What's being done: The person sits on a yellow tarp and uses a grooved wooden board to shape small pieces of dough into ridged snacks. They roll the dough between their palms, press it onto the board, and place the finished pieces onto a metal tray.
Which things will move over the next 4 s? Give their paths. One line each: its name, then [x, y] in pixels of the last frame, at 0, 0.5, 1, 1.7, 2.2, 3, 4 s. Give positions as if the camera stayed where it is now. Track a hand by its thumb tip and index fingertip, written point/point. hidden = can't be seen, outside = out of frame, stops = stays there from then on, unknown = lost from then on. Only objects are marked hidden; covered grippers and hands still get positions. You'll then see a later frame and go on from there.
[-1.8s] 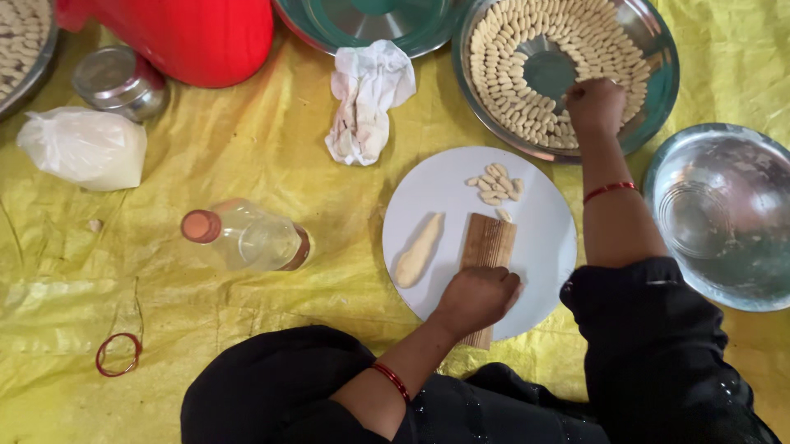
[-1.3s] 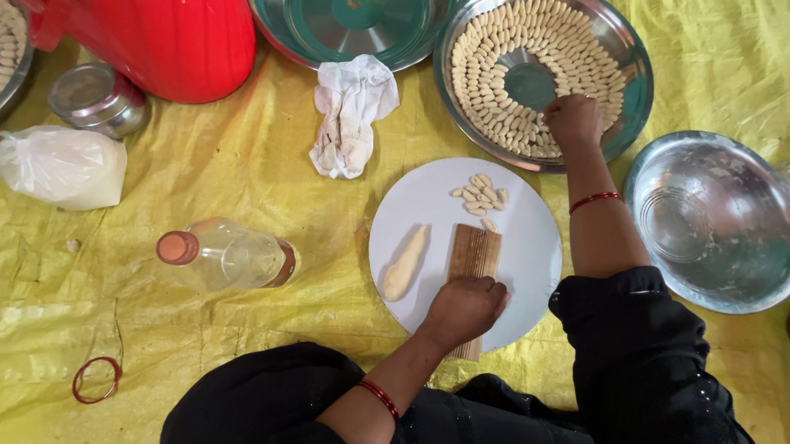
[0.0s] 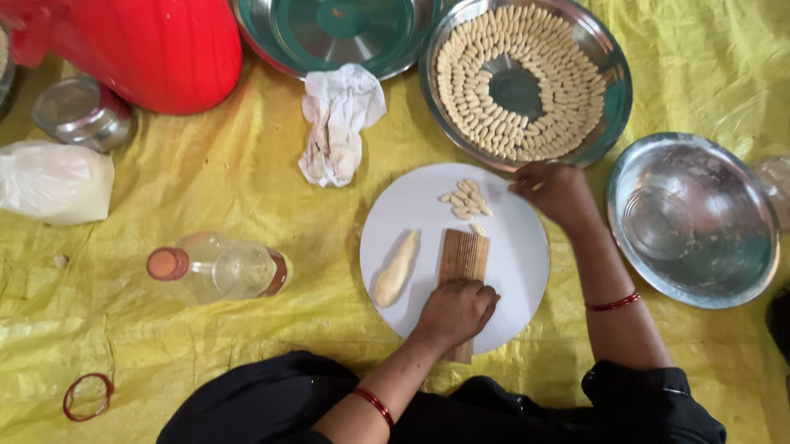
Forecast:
steel tray with rings of dough pieces: [526, 78] [526, 78] [526, 78] [526, 78] [526, 80] [428, 145] [386, 126]
small ridged dough piece: [513, 185] [540, 110] [535, 112] [533, 111] hidden hidden hidden
left hand: [497, 300]/[485, 306] [500, 298]/[489, 301] [500, 297]/[489, 302] [501, 296]/[488, 302] [498, 303]/[485, 306] [388, 231]/[372, 198] [349, 223]/[335, 189]
right hand: [515, 185]/[518, 176] [548, 107]/[540, 105] [543, 105]/[533, 103] [572, 145]/[583, 154] [563, 160]/[562, 160] [511, 249]/[496, 245] [445, 215]/[450, 196]

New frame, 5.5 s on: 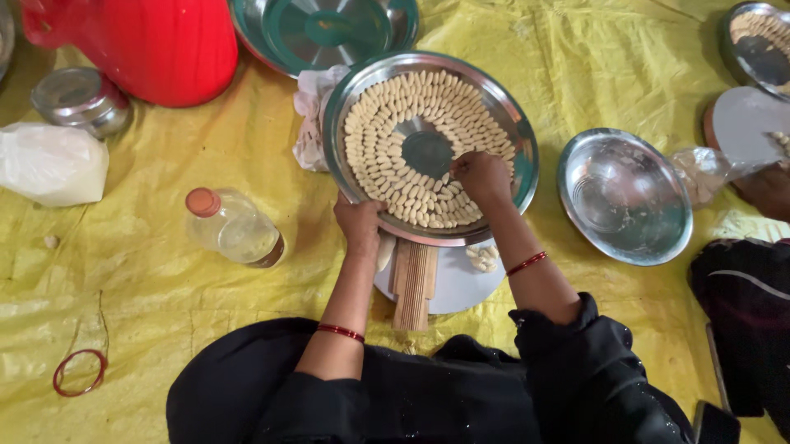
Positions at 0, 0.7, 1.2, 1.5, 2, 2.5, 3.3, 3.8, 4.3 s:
small ridged dough piece: hidden hidden hidden hidden hidden hidden [497, 180] [411, 124] [416, 121]
right hand: [452, 171]/[456, 166] [462, 169]/[458, 165] [462, 174]/[457, 172] [452, 182]/[448, 178] [451, 179]/[448, 170] [521, 235]/[525, 228] [499, 186]/[502, 173] [417, 127]/[419, 121] [430, 119]/[432, 115]

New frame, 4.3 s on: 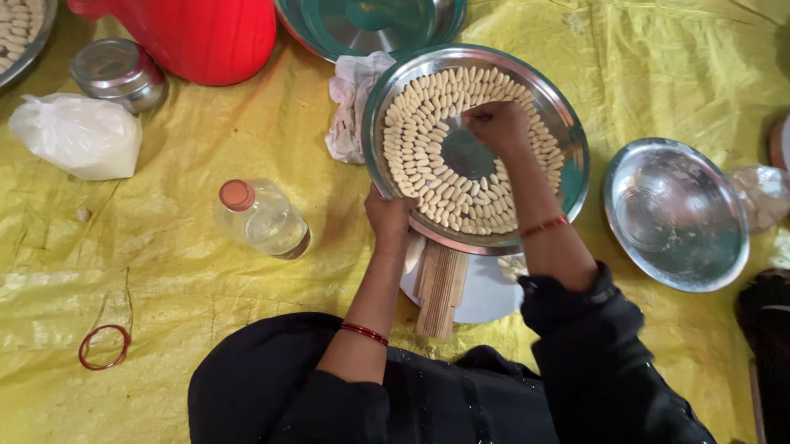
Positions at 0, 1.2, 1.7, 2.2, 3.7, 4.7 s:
small ridged dough piece: hidden [517, 271] [493, 199] [472, 137] [466, 114] [461, 118]
right hand: [466, 121]/[469, 116] [502, 263]/[510, 257] [490, 208]/[489, 198] [487, 135]/[490, 129] [473, 116]/[472, 108] [473, 115]/[464, 107]

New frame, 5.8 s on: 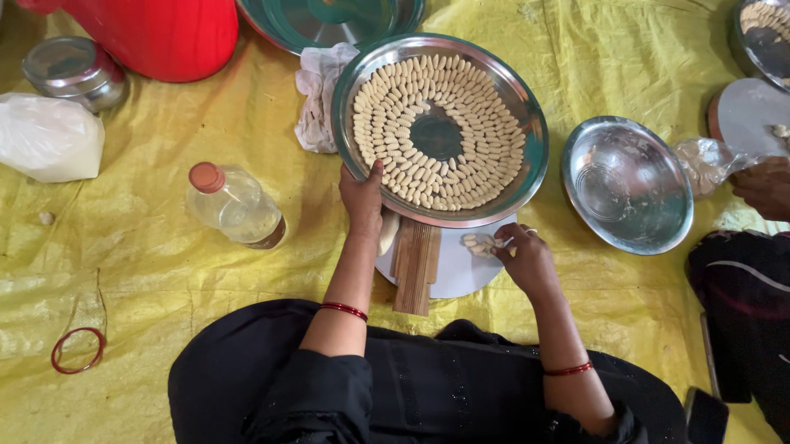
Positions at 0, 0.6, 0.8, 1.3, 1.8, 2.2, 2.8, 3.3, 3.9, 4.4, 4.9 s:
small ridged dough piece: [499, 245] [515, 177] [473, 124] [434, 87] [441, 94] [421, 121] [415, 132] stops
small ridged dough piece: hidden hidden hidden hidden hidden hidden hidden hidden [495, 232] [508, 235] [459, 150]
right hand: [496, 251]/[500, 235] [519, 178]/[512, 179] [473, 125]/[474, 126] [433, 92]/[434, 84] [438, 99]/[436, 91] [425, 117]/[422, 112] [422, 135]/[417, 124] [475, 156]/[478, 144] [492, 233]/[498, 228] [507, 234]/[511, 230] [461, 154]/[460, 148]

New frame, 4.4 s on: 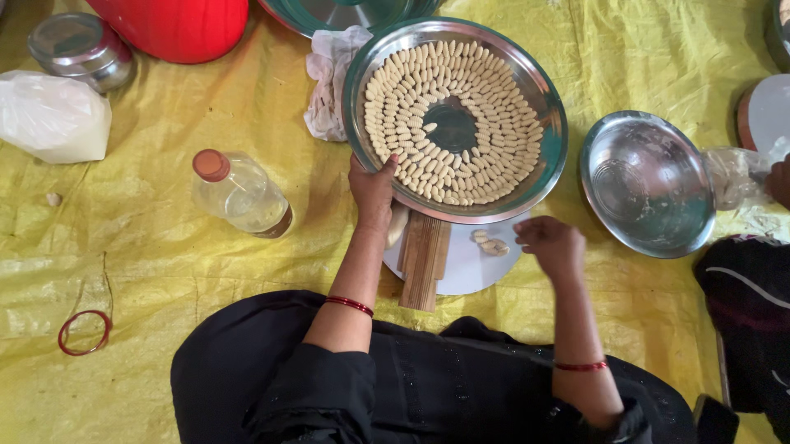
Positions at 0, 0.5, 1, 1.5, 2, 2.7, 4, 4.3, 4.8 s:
small ridged dough piece: [518, 234] [471, 146] [433, 134] [436, 133] [432, 130] [433, 131] hidden hidden hidden
right hand: [517, 233]/[522, 229] [474, 150]/[473, 143] [450, 147]/[439, 132] [442, 139]/[439, 129] [438, 131]/[438, 116] [514, 233]/[508, 237] [451, 140]/[449, 130] [451, 135]/[448, 128] [443, 133]/[441, 131]

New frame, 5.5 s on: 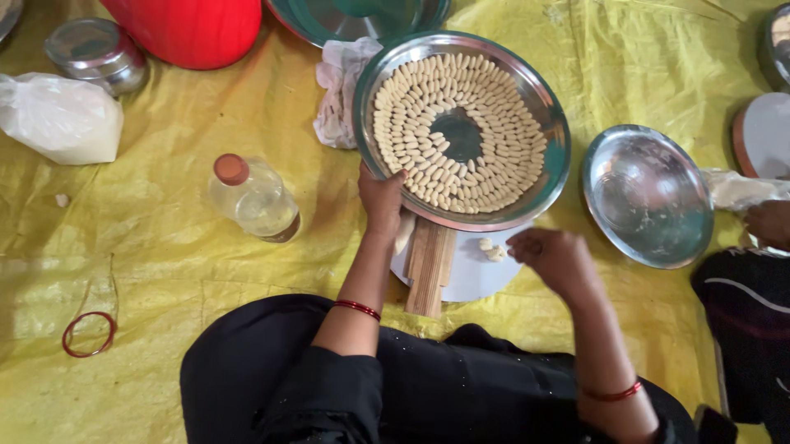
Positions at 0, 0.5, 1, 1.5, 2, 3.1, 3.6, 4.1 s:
small ridged dough piece: hidden [506, 262] [494, 162] [454, 151] [450, 151] [447, 155] hidden hidden
small ridged dough piece: hidden hidden hidden hidden hidden [494, 255] [497, 259] [471, 155]
right hand: [512, 251]/[513, 240] [500, 271]/[511, 257] [490, 162]/[497, 157] [460, 150]/[459, 145] [454, 149]/[458, 146] [507, 272]/[511, 259] [492, 266]/[504, 253] [474, 156]/[476, 146]

